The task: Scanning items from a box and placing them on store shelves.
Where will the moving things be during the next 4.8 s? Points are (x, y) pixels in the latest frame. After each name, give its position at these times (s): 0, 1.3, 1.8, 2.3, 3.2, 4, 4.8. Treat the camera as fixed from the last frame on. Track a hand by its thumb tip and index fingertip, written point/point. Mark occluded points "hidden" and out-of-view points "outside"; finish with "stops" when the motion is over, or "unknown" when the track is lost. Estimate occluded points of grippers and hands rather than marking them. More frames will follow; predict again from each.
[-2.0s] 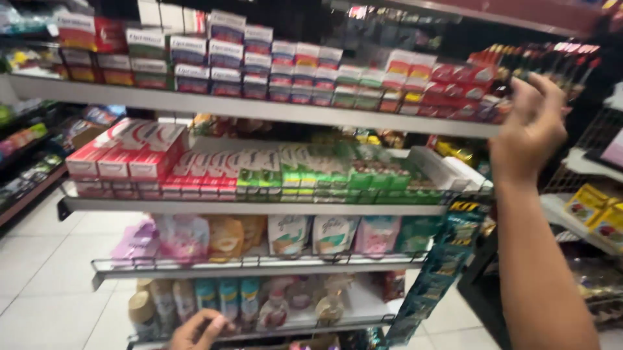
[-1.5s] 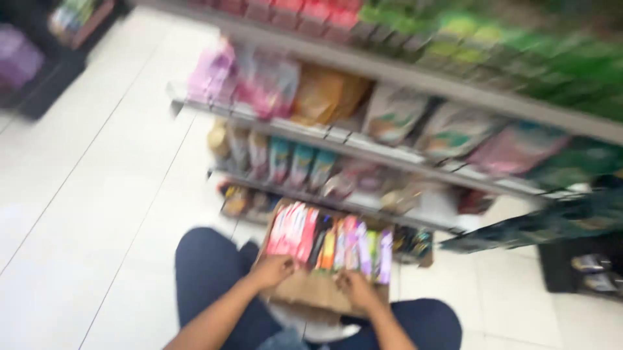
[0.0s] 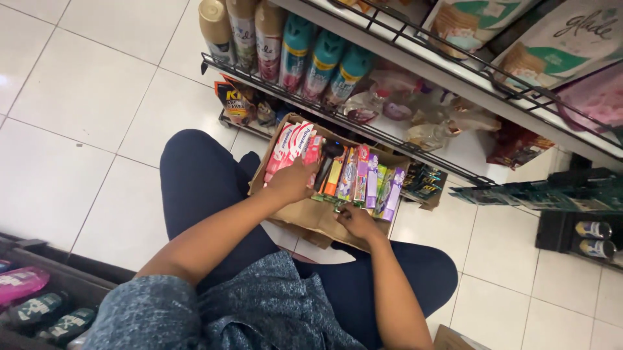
red children's toothpaste box: (312, 158) (299, 159) (297, 157) (296, 159) (300, 147) (327, 171) (522, 207)
black handheld barcode scanner: (327, 165) (346, 173) (354, 181) (349, 178) (325, 155) (320, 140) hidden
left hand: (313, 192)/(315, 170) (298, 156)/(305, 151) (287, 141)/(307, 159) (288, 142)/(304, 165) (295, 172)/(296, 138) (291, 159)/(301, 138) (503, 157)/(522, 133)
right hand: (335, 217)/(340, 210) (340, 189)/(341, 186) (355, 199)/(363, 184) (346, 196)/(355, 179) (322, 175)/(337, 151) (335, 203)/(351, 180) (518, 280)/(545, 271)

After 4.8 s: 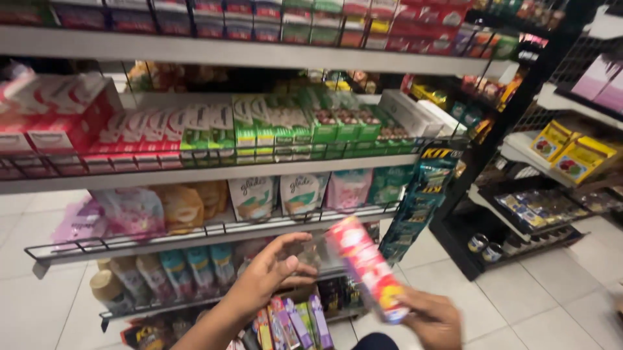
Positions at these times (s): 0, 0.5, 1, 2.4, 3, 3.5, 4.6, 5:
red children's toothpaste box: (367, 269) (560, 53) outside outside outside outside outside hidden
left hand: (293, 259)/(305, 240) (261, 259)/(270, 242) (245, 265)/(255, 256) (243, 276)/(251, 270) (244, 275)/(252, 268) (241, 275)/(249, 269) (244, 312)/(241, 313) outside
right hand: (403, 316)/(404, 298) (578, 98)/(596, 79) outside outside outside (469, 0)/outside (424, 242)/(405, 221) outside

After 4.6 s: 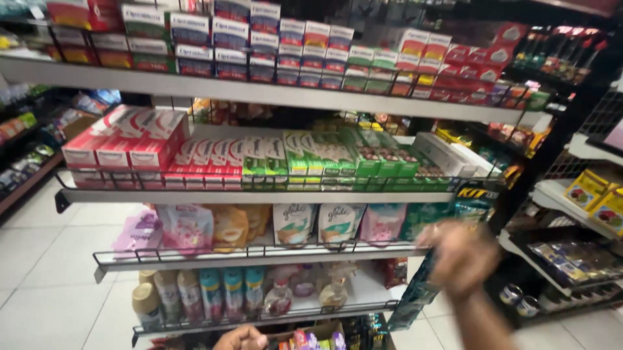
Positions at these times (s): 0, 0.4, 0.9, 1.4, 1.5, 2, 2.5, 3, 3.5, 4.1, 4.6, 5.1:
purple children's toothpaste box: (313, 342) (313, 342) (313, 342) (313, 342) (313, 342) (316, 347) (321, 343) outside outside outside stops
left hand: (263, 339)/(260, 340) outside outside outside outside outside outside outside outside (233, 348)/outside stops
right hand: (455, 272)/(435, 251) outside outside outside outside outside outside/(335, 342) outside outside outside outside outside

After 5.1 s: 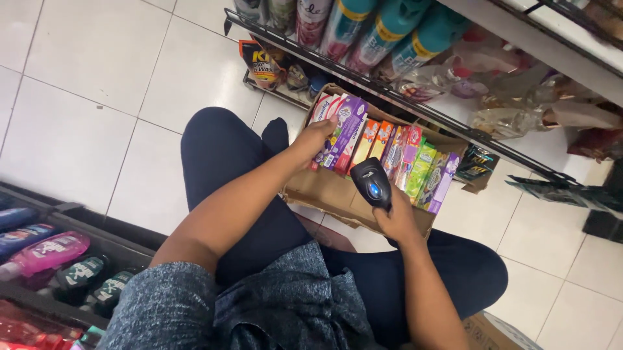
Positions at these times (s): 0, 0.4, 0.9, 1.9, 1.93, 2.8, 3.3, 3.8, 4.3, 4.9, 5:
black handheld barcode scanner: (373, 185) (366, 191) (366, 191) (372, 127) stops
purple children's toothpaste box: (342, 133) (342, 132) (348, 132) (358, 147) (358, 147) (357, 156) (479, 202) hidden hidden hidden hidden
left hand: (336, 117)/(345, 130) (339, 115)/(350, 125) (354, 130)/(353, 120) (366, 153)/(356, 122) (366, 153)/(357, 122) (338, 116)/(353, 126) (457, 132)/(467, 160) (611, 108)/(601, 133) (469, 42)/(482, 62) (465, 46)/(478, 64) (462, 47)/(475, 65)
right hand: (377, 205)/(379, 185) (376, 210)/(375, 186) (375, 208)/(375, 186) (358, 183)/(369, 161) (360, 182)/(369, 162) (382, 184)/(387, 167) (488, 261)/(522, 225) unknown

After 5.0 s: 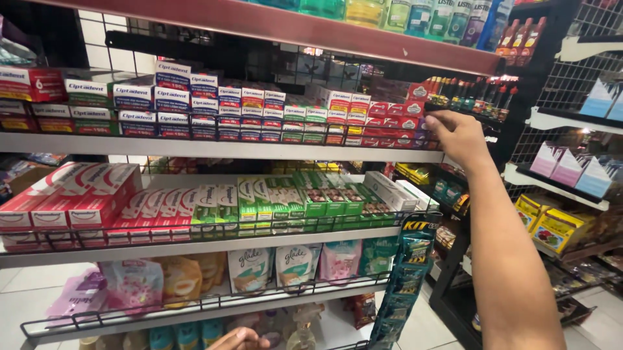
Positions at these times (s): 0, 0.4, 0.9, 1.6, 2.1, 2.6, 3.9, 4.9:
left hand: (241, 331)/(256, 334) (244, 334)/(260, 339) (245, 339)/(260, 346) (245, 348)/outside outside outside outside outside
right hand: (429, 122)/(428, 117) (434, 119)/(431, 117) (437, 117)/(438, 113) (440, 112)/(437, 125) (478, 130)/(470, 120) outside outside outside

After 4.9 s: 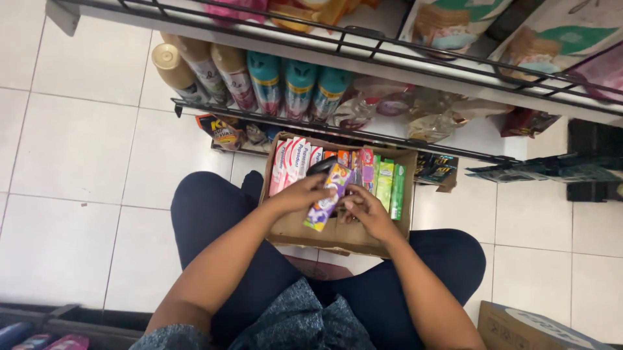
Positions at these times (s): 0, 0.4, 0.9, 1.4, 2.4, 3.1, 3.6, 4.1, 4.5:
black handheld barcode scanner: (322, 167) (322, 167) (322, 178) (343, 205) (331, 225) (319, 174) (333, 188) hidden hidden
purple children's toothpaste box: (328, 196) (290, 172) (291, 171) (298, 171) (308, 173) (298, 178) (321, 181) (336, 176) (330, 175)
left hand: (332, 193)/(336, 184) (293, 159)/(292, 154) (272, 144)/(296, 154) (289, 150)/(300, 152) (304, 161)/(298, 152) (278, 146)/(303, 156) (296, 157)/(312, 157) (296, 159)/(312, 147) (289, 152)/(305, 139)
right hand: (349, 203)/(345, 188) (338, 214)/(346, 197) (313, 201)/(336, 183) (339, 232)/(334, 204) (348, 237)/(343, 217) (329, 192)/(335, 167) (316, 214)/(326, 195) (339, 204)/(356, 179) (338, 214)/(352, 183)

